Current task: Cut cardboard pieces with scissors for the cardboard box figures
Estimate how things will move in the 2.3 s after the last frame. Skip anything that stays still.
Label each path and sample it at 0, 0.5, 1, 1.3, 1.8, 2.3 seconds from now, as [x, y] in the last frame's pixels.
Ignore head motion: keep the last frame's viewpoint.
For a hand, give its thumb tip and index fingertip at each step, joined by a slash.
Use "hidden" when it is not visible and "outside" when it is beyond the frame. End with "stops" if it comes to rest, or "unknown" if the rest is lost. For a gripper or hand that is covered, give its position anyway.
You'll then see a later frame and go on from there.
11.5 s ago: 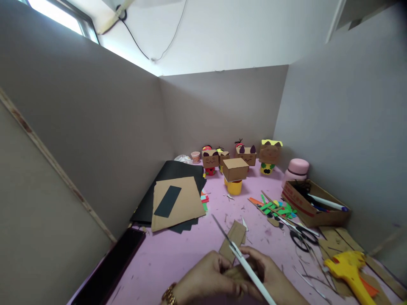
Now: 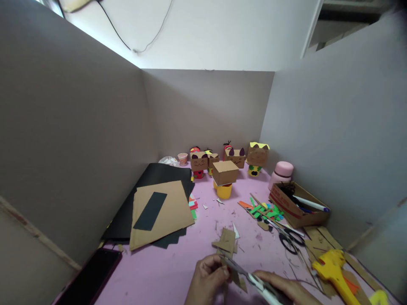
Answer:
white-handled scissors: hidden [250, 257] [248, 247] [246, 251] [251, 242] [247, 240]
small cardboard cutout: [232, 270] [227, 268] [229, 268] [226, 258] [221, 255] [216, 251]
left hand: [230, 271]/[232, 272] [230, 274]/[235, 269] [230, 267]/[233, 265] [226, 257]/[225, 260] [224, 254]/[218, 255] [219, 251]/[213, 251]

